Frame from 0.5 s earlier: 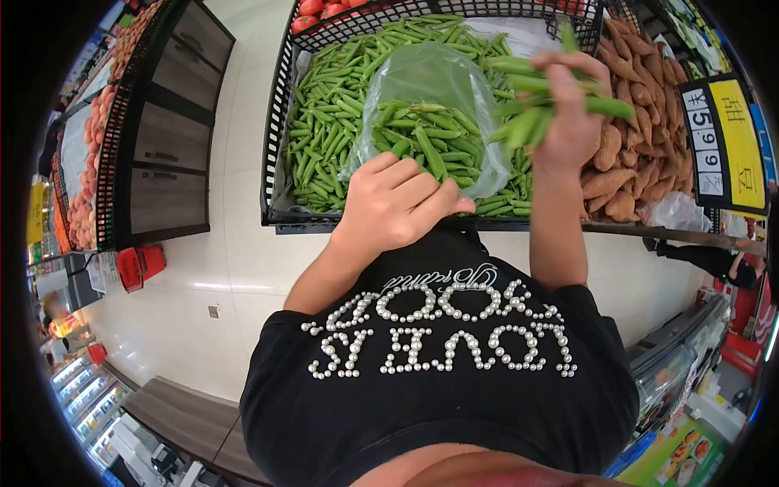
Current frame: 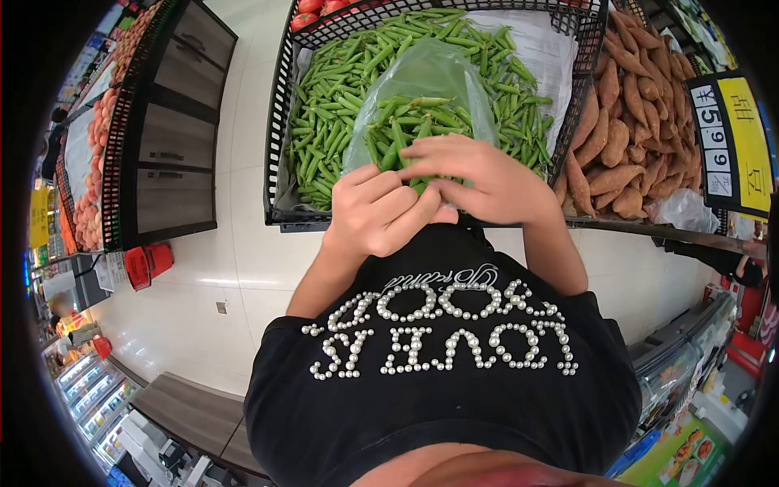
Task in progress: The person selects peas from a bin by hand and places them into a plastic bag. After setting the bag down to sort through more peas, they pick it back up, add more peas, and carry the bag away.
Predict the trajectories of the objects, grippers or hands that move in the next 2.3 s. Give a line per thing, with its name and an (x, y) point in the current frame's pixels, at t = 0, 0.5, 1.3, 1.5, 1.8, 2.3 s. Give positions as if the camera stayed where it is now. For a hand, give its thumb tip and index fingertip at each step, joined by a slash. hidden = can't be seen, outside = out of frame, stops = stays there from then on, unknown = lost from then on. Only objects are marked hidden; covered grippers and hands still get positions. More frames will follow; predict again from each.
translucent green plastic bag of pea pods: (422, 116) (440, 131) (439, 126) (434, 128) (427, 128) (434, 130)
left hand: (449, 209)/(428, 192) (466, 228)/(421, 202) (427, 251)/(397, 194) (428, 232)/(394, 187) (420, 229)/(391, 184) (428, 224)/(399, 178)
right hand: (435, 186)/(409, 168) (500, 152)/(503, 163) (476, 189)/(485, 152) (478, 185)/(486, 155) (495, 153)/(504, 134) (564, 52)/(576, 27)

